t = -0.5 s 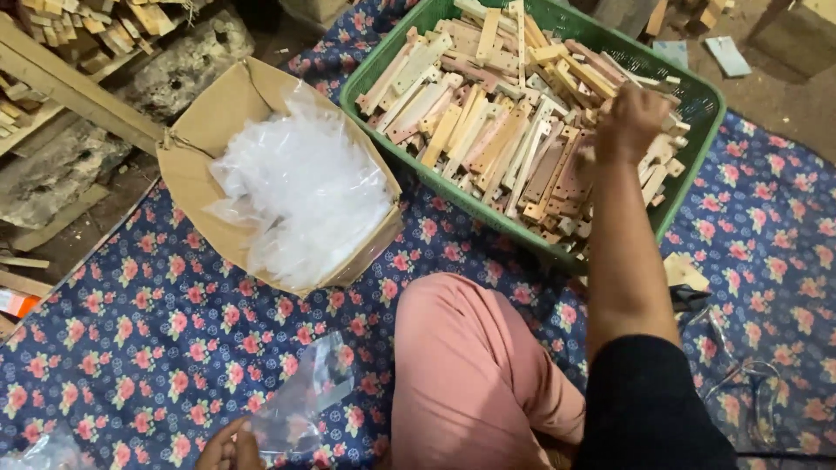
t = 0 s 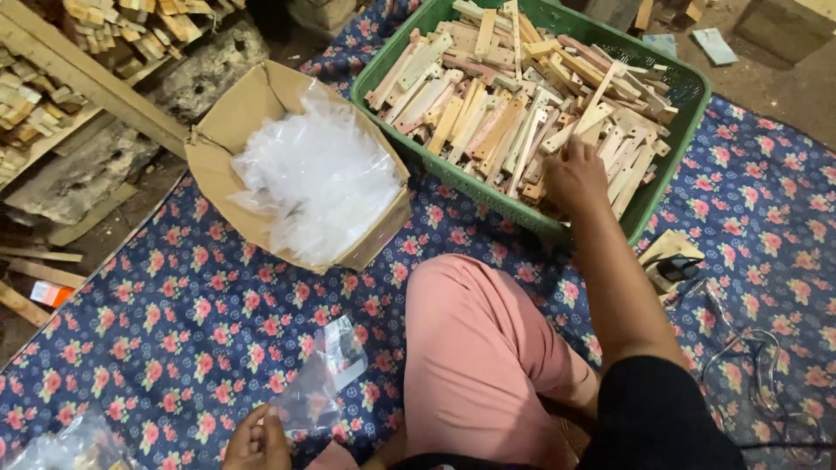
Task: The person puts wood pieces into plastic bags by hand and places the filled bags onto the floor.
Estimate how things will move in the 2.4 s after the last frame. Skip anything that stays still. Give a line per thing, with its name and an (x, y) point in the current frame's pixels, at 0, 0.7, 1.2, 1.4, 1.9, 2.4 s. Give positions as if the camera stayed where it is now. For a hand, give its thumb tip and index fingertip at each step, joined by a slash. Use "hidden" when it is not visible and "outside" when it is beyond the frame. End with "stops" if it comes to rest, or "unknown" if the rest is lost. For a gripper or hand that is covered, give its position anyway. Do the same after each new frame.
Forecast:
clear plastic bag: (317, 379) (310, 401) (316, 399) (319, 394) (312, 401) (228, 442)
small bunch of wooden slats: hidden hidden hidden hidden (560, 168) (554, 186)
left hand: (271, 418)/(265, 412) (265, 451)/(261, 444) (274, 437)/(268, 430) (276, 432)/(272, 426) (266, 451)/(265, 445) outside/(179, 463)
right hand: (550, 170)/(549, 170) (567, 181)/(593, 173) (564, 134)/(570, 135) (536, 144)/(571, 140) (554, 166)/(583, 147) (570, 205)/(574, 195)

